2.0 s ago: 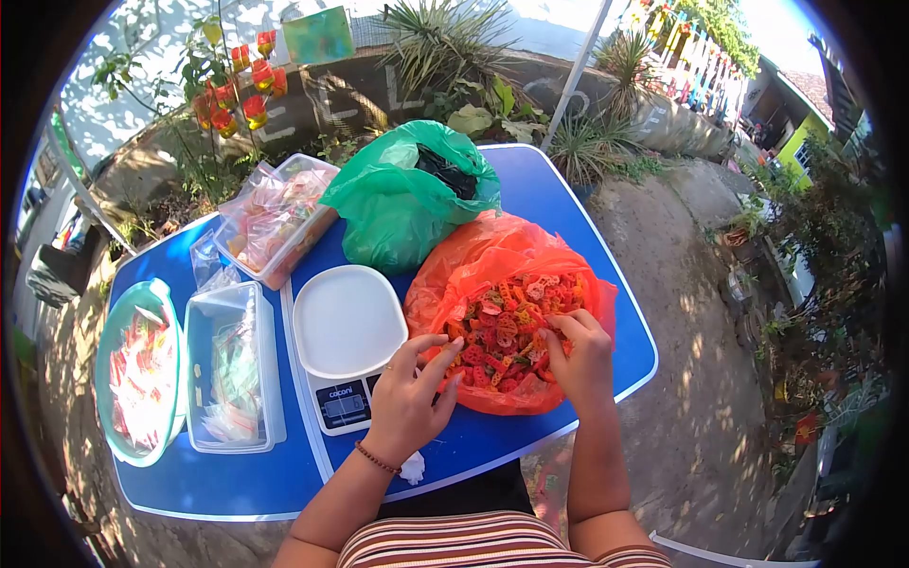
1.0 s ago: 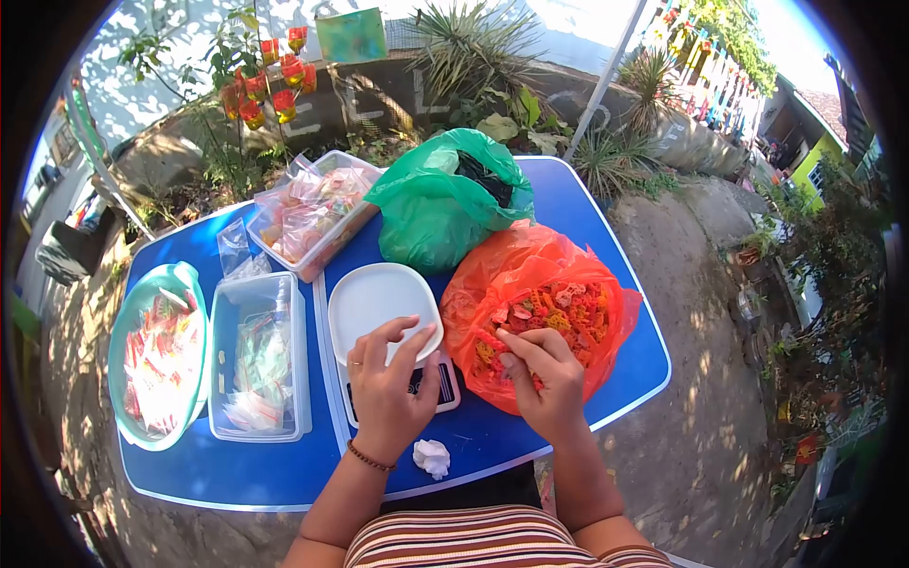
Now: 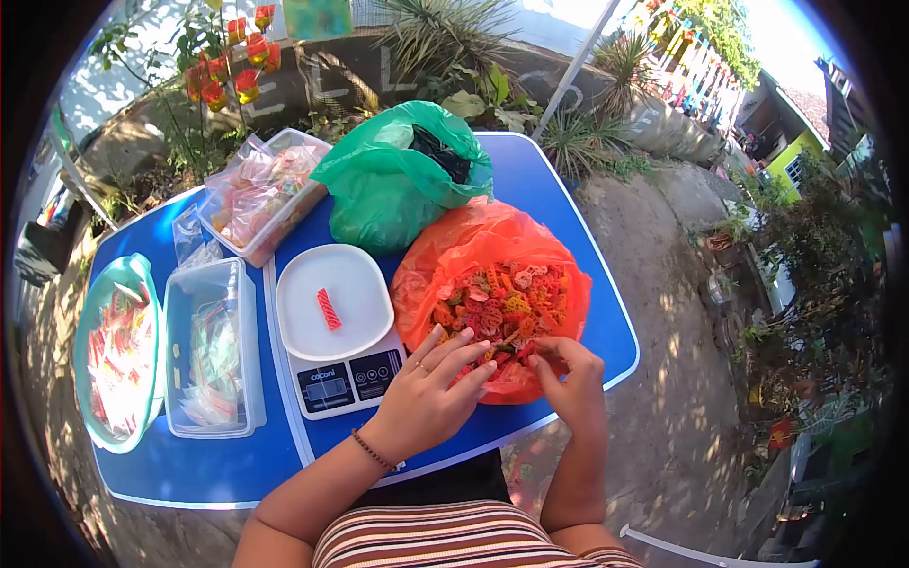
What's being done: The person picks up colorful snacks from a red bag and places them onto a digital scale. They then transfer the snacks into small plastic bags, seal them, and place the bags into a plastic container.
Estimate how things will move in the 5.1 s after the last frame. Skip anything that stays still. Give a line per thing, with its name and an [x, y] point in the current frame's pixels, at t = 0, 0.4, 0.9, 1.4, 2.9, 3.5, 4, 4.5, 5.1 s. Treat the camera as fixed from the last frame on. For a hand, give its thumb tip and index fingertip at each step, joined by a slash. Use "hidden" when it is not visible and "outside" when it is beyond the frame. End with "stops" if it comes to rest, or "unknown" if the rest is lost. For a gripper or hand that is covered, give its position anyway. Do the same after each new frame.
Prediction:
long orange snack: hidden hidden hidden hidden hidden hidden hidden [491, 332] [348, 310]
left hand: [481, 395]/[492, 367] [487, 397]/[497, 381] [479, 401]/[493, 394] [478, 405]/[488, 396] [475, 414]/[487, 405] [477, 411]/[487, 403] [476, 411]/[488, 403] [486, 411]/[485, 402] [325, 343]/[316, 323]
right hand: [539, 356]/[542, 343] [515, 337]/[517, 320] [530, 341]/[522, 328] [518, 350]/[514, 333] [506, 351]/[505, 341] [553, 323]/[555, 308] [525, 339]/[510, 327] [517, 338]/[513, 330] [351, 328]/[353, 312]

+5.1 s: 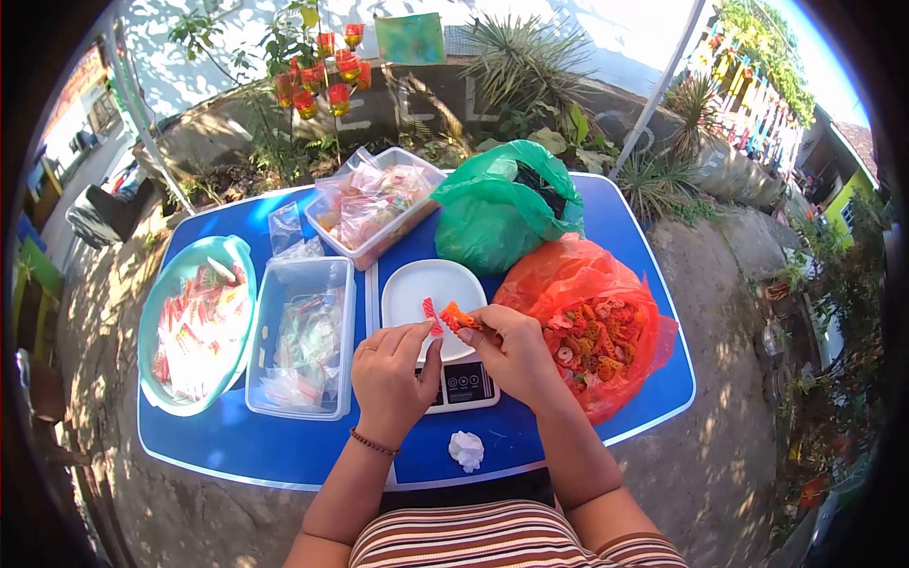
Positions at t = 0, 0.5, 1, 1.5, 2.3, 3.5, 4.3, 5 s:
short red lattice snack: [436, 328] [412, 316] stops
yellow-orange lattice snack: hidden hidden hidden hidden [600, 367] [436, 305] [424, 321] [424, 321]
left hand: [436, 344]/[432, 325] [417, 350]/[415, 333] [512, 384]/[517, 360] [587, 426]/[602, 398] [571, 439]/[592, 412] [409, 377]/[400, 357] [563, 405]/[576, 378] [425, 399]/[418, 372]
right hand: [462, 333]/[464, 320] [456, 314]/[461, 298] [583, 337]/[586, 331] [638, 377]/[636, 366] [606, 369]/[609, 358] [434, 310]/[438, 299] [614, 374]/[620, 358] [457, 340]/[455, 326]

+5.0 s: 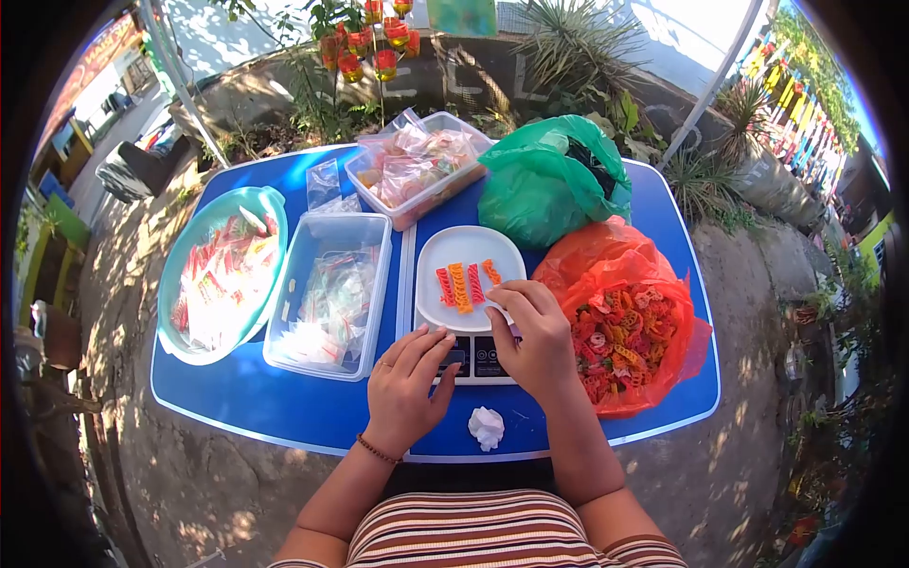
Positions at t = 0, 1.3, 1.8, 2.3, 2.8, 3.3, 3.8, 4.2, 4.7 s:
red lattice snack: [474, 283] [501, 320] hidden hidden hidden hidden hidden hidden hidden
long orange snack: [493, 274] [493, 274] [493, 274] [493, 274] [493, 274] [493, 274] [493, 274] [497, 283] [560, 297]
short yellow lattice snack: hidden hidden hidden [614, 358] [609, 351] [487, 294] stops
left hand: [452, 369]/[449, 339] [462, 371]/[469, 349] [563, 385]/[578, 362] unknown
right hand: [495, 310]/[494, 294] [514, 335]/[523, 331] [659, 354]/[665, 339] [631, 367]/[632, 356] [626, 361]/[630, 352] [506, 315]/[500, 301] [544, 345]/[545, 334] [512, 309]/[512, 293] [576, 333]/[581, 321]

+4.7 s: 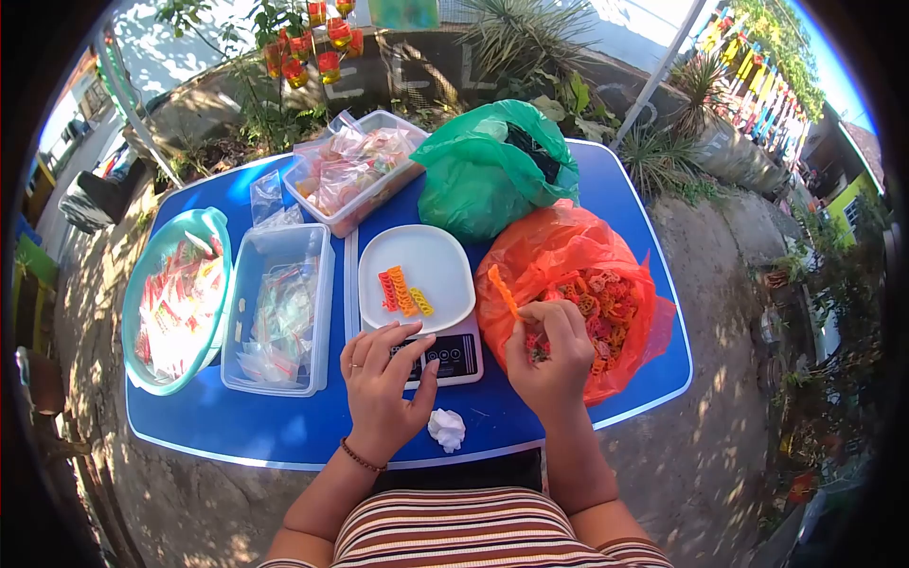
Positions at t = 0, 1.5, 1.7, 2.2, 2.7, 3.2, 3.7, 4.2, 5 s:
yellow-orange lattice snack: [403, 291] [559, 326] stops
red lattice snack: hidden hidden hidden hidden hidden hidden hidden [580, 326] [397, 278]
left hand: [429, 366]/[428, 342] [410, 366]/[419, 355] [475, 367]/[489, 361] [529, 399]/[531, 390] [524, 395]/[524, 395] [523, 399]/[526, 399] [517, 402]/[521, 403] [510, 410]/[516, 404] [380, 370]/[375, 353]
right hand: [522, 327]/[525, 315] [584, 338]/[590, 334] [606, 343]/[614, 327] [565, 369]/[573, 358] [564, 355]/[573, 348] [568, 343]/[578, 331] [580, 340]/[584, 334] [586, 319]/[577, 317] [442, 293]/[444, 285]

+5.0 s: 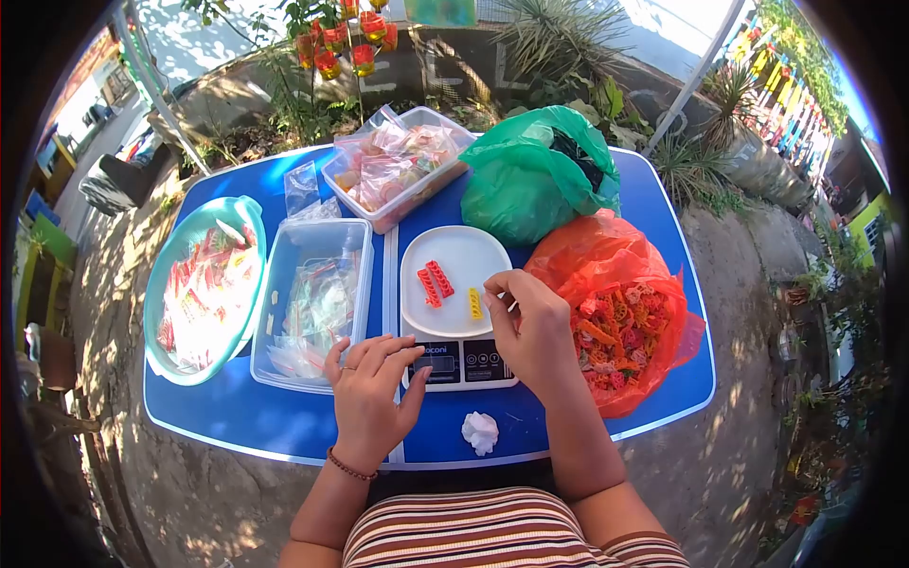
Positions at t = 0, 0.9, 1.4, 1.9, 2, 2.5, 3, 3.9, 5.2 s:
yellow lattice snack: hidden hidden hidden hidden hidden [605, 372] [472, 305] [460, 291] [460, 291]
left hand: [422, 372]/[418, 354] [568, 413]/[573, 404] [557, 417]/[562, 418] [560, 420]/[564, 424] [560, 419]/[565, 422] [562, 413]/[573, 392] [452, 380]/[450, 362] [457, 416]/[457, 405] [318, 390]/[301, 377]
right hand: [491, 299]/[494, 290] [613, 391]/[612, 379] [635, 385]/[637, 372] [621, 395]/[614, 386] [618, 394]/[613, 385] [612, 367]/[610, 358] [484, 320]/[484, 303] [488, 398]/[485, 388] [341, 347]/[336, 337]

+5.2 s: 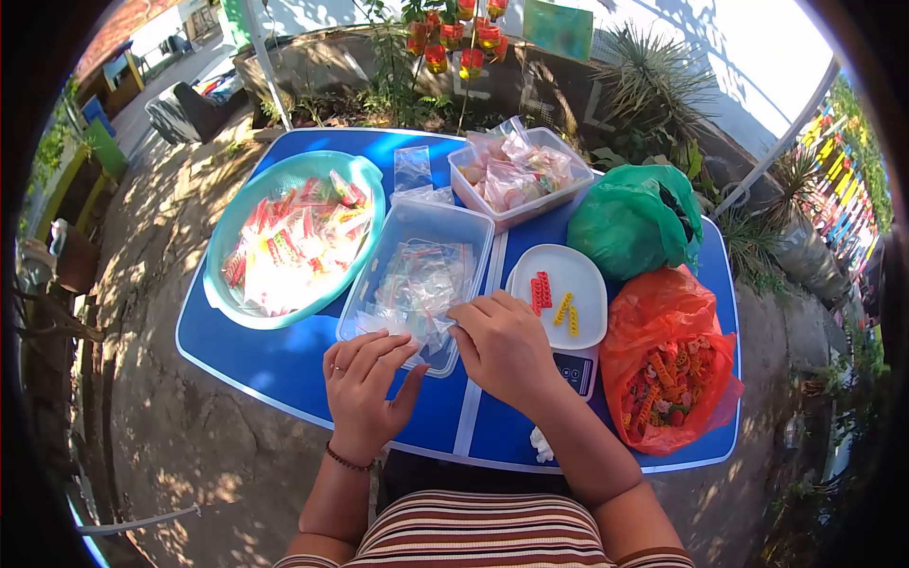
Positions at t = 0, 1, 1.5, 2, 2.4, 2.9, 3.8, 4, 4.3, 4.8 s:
short yellow lattice snack: [574, 321] [574, 321] [574, 321] [574, 321] [574, 321] [574, 321] [558, 353] [556, 356] [556, 360] [554, 342]
small clear zip bag: hidden [412, 290] [417, 280] [472, 255] [551, 342] [557, 345] [551, 368] [555, 366] [556, 365] [555, 354]
left hand: [423, 367]/[413, 350] [410, 361]/[401, 346] [411, 323]/[362, 265] [404, 304]/[391, 271] [546, 333]/[554, 319] [563, 329]/[567, 320] [566, 369]/[561, 349] [567, 364]/[568, 348] [554, 342]/[564, 330] [544, 331]/[544, 316]
right hand: [460, 330]/[456, 319] [426, 300]/[435, 299] [434, 306]/[438, 301] [500, 278]/[502, 278] [578, 349]/[573, 345] [594, 339]/[597, 329] [576, 351]/[576, 334] [579, 349]/[572, 344] [576, 306]/[578, 295] [565, 343]/[566, 329]

